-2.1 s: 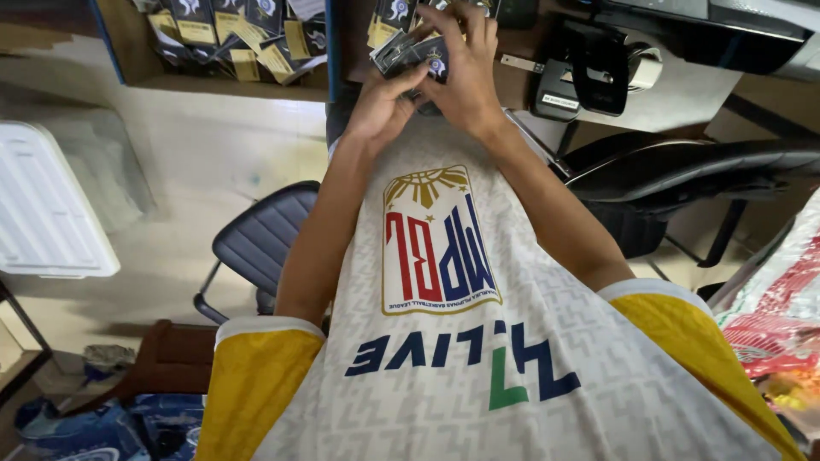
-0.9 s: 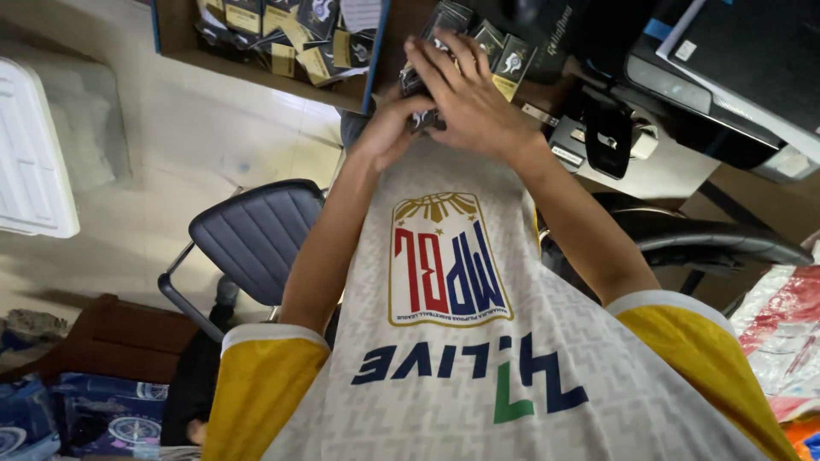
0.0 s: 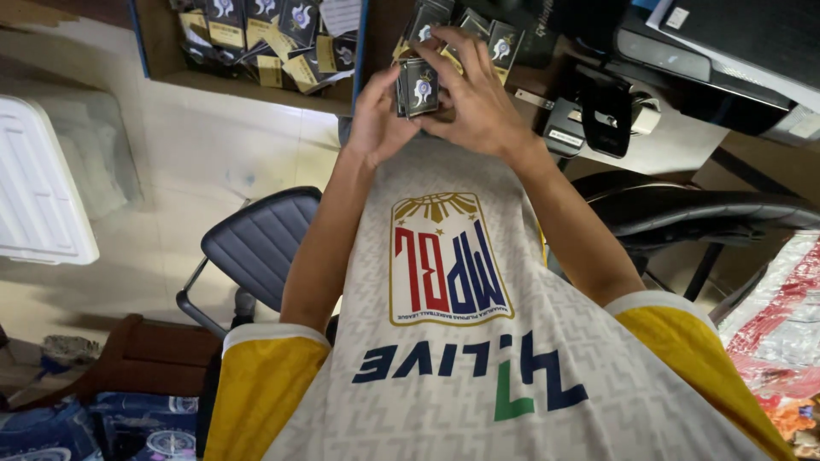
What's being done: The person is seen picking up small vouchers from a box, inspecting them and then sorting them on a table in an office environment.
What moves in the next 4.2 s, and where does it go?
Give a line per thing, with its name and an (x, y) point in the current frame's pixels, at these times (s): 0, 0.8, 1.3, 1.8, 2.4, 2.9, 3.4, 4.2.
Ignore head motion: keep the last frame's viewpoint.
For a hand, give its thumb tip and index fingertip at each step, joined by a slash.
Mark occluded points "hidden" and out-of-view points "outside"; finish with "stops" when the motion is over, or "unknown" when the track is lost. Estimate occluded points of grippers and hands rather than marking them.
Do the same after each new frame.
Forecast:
stack of small black cards: (418, 87) (416, 79) (420, 95) (414, 97) (409, 94) (382, 61) (384, 51) (391, 56)
stack of black and gold vouchers: (424, 26) (424, 26) (424, 26) (424, 26) (424, 26) (424, 26) (406, 45) (415, 47)
stack of black and gold vouchers: (470, 31) (470, 31) (470, 31) (470, 31) (470, 31) (470, 31) (440, 47) (446, 53)
left hand: (395, 67)/(432, 67) (390, 55)/(424, 38) (406, 78)/(420, 42) (396, 68)/(426, 56) (415, 85)/(414, 46) (393, 73)/(380, 34) (394, 56)/(389, 30) (401, 66)/(398, 33)
right hand: (429, 126)/(420, 47) (430, 113)/(444, 48) (425, 126)/(414, 52) (421, 131)/(410, 54) (419, 125)/(406, 64) (407, 129)/(406, 42) (430, 85)/(434, 44) (440, 82)/(439, 54)

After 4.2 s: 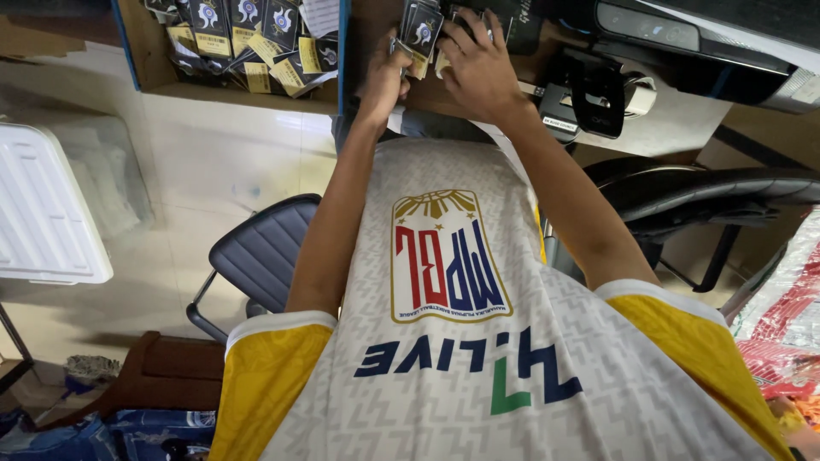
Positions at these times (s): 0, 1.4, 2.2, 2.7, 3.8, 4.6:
stack of small black cards: (393, 49) (384, 77) (388, 77) (387, 77) (388, 42) (371, 47)
stack of black and gold vouchers: (418, 36) (419, 24) (419, 24) (419, 24) hidden (410, 54)
left hand: (404, 59)/(400, 25) (388, 69)/(392, 36) (395, 72)/(396, 33) (397, 78)/(393, 37) (377, 67)/(397, 70) (408, 94)/(397, 74)
right hand: (444, 73)/(443, 44) (390, 106)/(374, 39) (394, 104)/(379, 44) (395, 108)/(376, 48) (392, 71)/(388, 10) (402, 86)/(427, 8)

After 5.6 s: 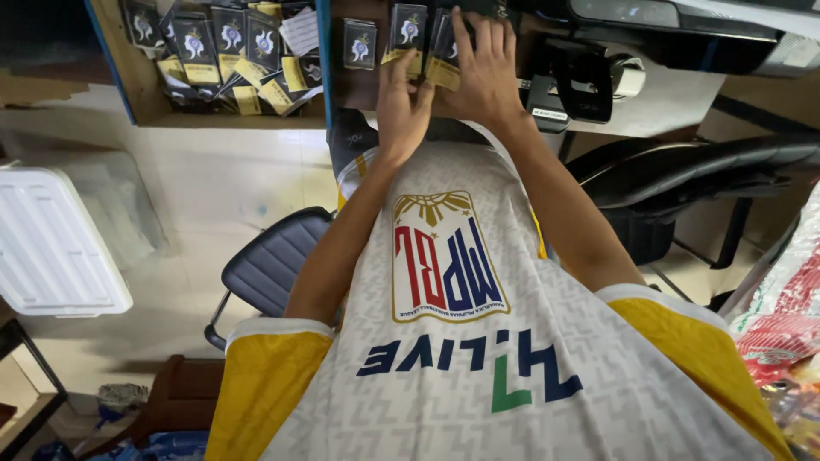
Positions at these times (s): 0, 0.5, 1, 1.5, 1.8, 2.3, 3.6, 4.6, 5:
stack of black and gold vouchers: (405, 38) (381, 22) stops
stack of black and gold vouchers: (445, 51) (449, 49) (418, 27) stops
small bunch of black and gold vouchers: hidden hidden hidden hidden (226, 39) (229, 11) (386, 51) (402, 87) (403, 94)
left hand: (428, 82)/(412, 49) (444, 83)/(439, 51) (314, 58)/(304, 28) (256, 46)/outside (225, 48)/(210, 27) (218, 15)/outside (378, 43)/(375, 32) (402, 75)/(406, 58) (399, 76)/(410, 69)
right hand: (437, 84)/(464, 10) (437, 93)/(449, 13) (360, 67)/(348, 32) (264, 49)/(255, 8) (244, 48)/(235, 9) (244, 38)/(253, 15) (410, 65)/(418, 67) (398, 125)/(391, 32) (400, 122)/(390, 35)

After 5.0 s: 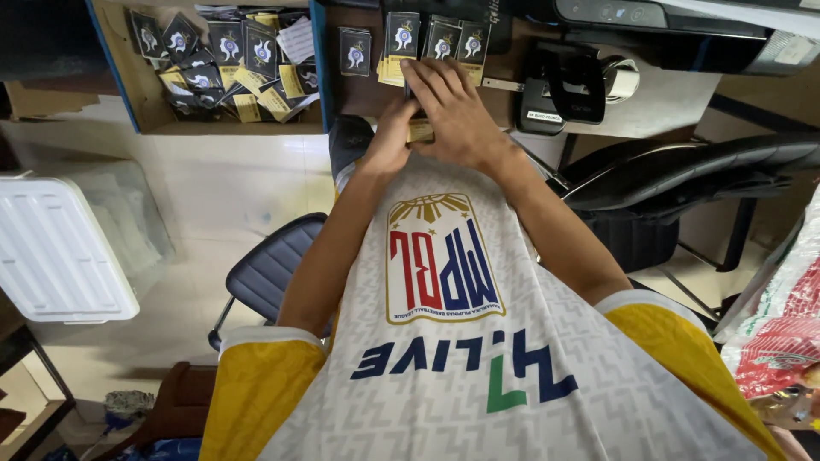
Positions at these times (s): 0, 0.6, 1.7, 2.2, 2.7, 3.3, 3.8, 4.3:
stack of black and gold vouchers: (442, 46) (442, 46) (442, 46) (442, 46) (442, 46) (442, 46) (450, 63) (465, 59)
small bunch of black and gold vouchers: (419, 118) (419, 122) (432, 99) (445, 72) (460, 71) (466, 72) (467, 67) hidden
left hand: (415, 99)/(426, 92) (416, 99)/(426, 86) (431, 98)/(434, 75) (441, 106)/(432, 77) (442, 109)/(437, 81) (443, 115)/(436, 81) (445, 121)/(439, 84) (447, 118)/(449, 76)
right hand: (416, 146)/(407, 62) (416, 155)/(408, 66) (425, 131)/(431, 51) (436, 107)/(447, 24) (448, 98)/(457, 26) (452, 94)/(465, 34) (460, 92)/(468, 35) (448, 83)/(456, 37)

